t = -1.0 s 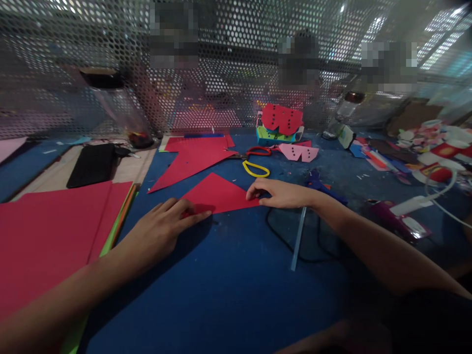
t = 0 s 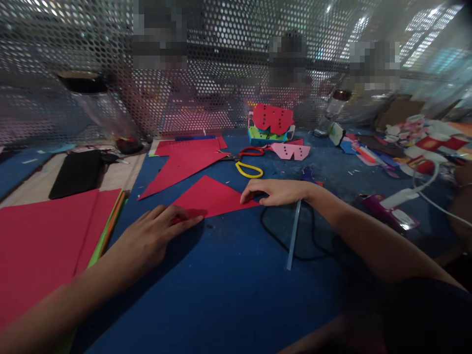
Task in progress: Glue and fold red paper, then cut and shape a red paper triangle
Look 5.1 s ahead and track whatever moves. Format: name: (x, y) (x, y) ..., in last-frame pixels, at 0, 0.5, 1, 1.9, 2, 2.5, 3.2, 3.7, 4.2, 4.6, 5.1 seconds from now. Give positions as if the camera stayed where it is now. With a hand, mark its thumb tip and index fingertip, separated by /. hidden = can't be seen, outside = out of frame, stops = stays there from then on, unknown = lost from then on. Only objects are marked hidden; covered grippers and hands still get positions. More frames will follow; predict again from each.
left hand: (164, 230)/(204, 217) (166, 229)/(204, 218) (168, 229)/(204, 218) (171, 224)/(191, 217) (177, 222)/(187, 218) (190, 216)/(182, 221) (189, 217)/(178, 221) (187, 217)/(178, 220) (184, 218)/(172, 222) (181, 218)/(170, 222) (174, 220)/(164, 223)
right hand: (266, 201)/(243, 205) (247, 205)/(241, 202) (241, 206)/(242, 203) stops

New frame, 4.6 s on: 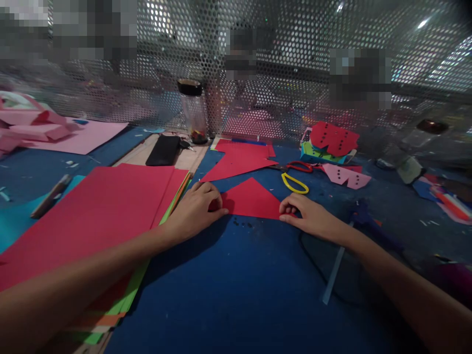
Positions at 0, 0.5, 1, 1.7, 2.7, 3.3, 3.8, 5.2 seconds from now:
left hand: (229, 209)/(218, 209) (222, 209)/(213, 209) (218, 208)/(207, 209) (207, 208)/(199, 205) (200, 208)/(201, 203) (198, 208)/(201, 203) (198, 207)/(202, 204) (219, 205)/(214, 203)
right hand: (282, 216)/(282, 214) (281, 216)/(283, 214) (281, 216)/(282, 214) (281, 216)/(282, 214) (288, 218)/(283, 215) (293, 219)/(284, 215) (297, 220)/(284, 216) (284, 217)/(283, 214)

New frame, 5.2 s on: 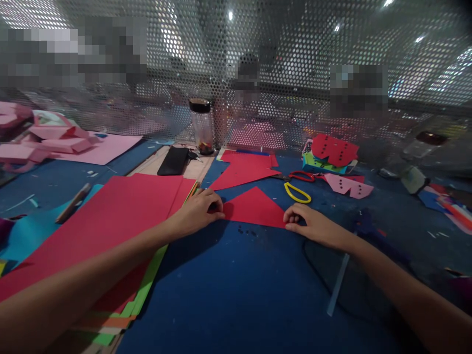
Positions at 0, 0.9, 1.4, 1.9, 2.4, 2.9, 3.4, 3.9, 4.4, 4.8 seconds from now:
left hand: (224, 213)/(219, 211) (213, 213)/(217, 212) (227, 213)/(227, 202) (226, 215)/(230, 204) (230, 217)/(232, 217) (230, 216)/(230, 217) (229, 215)/(231, 215) (229, 217)/(229, 219) stops
right hand: (287, 225)/(286, 223) (291, 225)/(285, 223) (284, 226)/(279, 210) (285, 226)/(278, 211) (284, 225)/(282, 217) (280, 226)/(283, 224) stops

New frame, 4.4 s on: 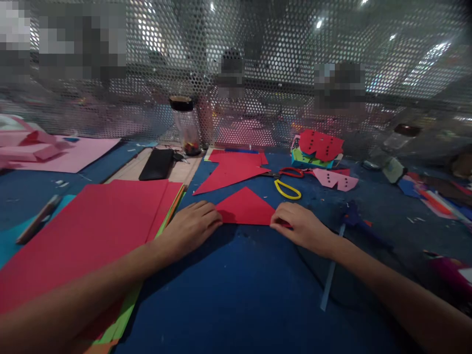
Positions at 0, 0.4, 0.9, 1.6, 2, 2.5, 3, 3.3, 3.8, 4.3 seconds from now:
left hand: (220, 221)/(219, 223) (220, 220)/(217, 224) (221, 220)/(218, 224) (222, 219)/(217, 223) (221, 217)/(215, 221) (215, 216)/(213, 217) (213, 216)/(207, 218) (211, 216)/(207, 218) (207, 217)/(205, 219) (207, 217)/(205, 219)
right hand: (272, 224)/(273, 225) (273, 224)/(274, 226) (273, 224)/(274, 226) (272, 222)/(276, 224) (272, 221)/(278, 223) (271, 220)/(279, 223) (271, 220)/(279, 223) (271, 221)/(281, 223) (274, 221)/(282, 222) (278, 220)/(286, 222)

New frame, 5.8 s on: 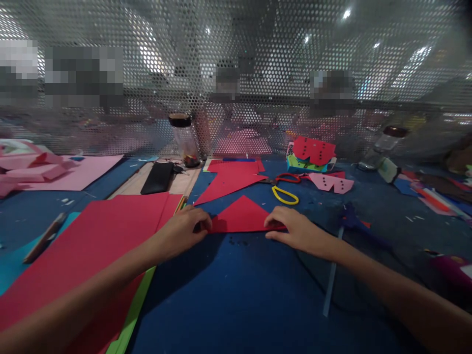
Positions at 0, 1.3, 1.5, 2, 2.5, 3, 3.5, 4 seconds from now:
left hand: (204, 228)/(209, 230) (226, 227)/(218, 231) (226, 227)/(223, 227) (227, 233)/(241, 231) (230, 241)/(241, 232) (235, 243)/(242, 234) (237, 245)/(246, 232) (246, 249)/(247, 235)
right hand: (268, 235)/(268, 229) (263, 229)/(271, 230) (262, 229)/(271, 229) (262, 227)/(271, 229) (266, 229)/(274, 229) (274, 229)/(281, 228) (279, 228)/(285, 228) (284, 228)/(288, 227)

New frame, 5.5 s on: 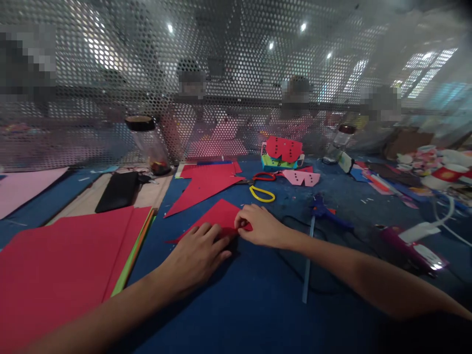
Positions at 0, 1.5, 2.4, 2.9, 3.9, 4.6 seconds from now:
left hand: (230, 251)/(236, 237) (221, 251)/(227, 238) (209, 253)/(215, 242) (203, 256)/(208, 244) (184, 248)/(178, 256) (183, 245)/(176, 252)
right hand: (243, 229)/(240, 228) (266, 226)/(260, 227) (266, 227)/(261, 227) (267, 226)/(262, 227) (269, 227)/(262, 227) (271, 222)/(260, 223)

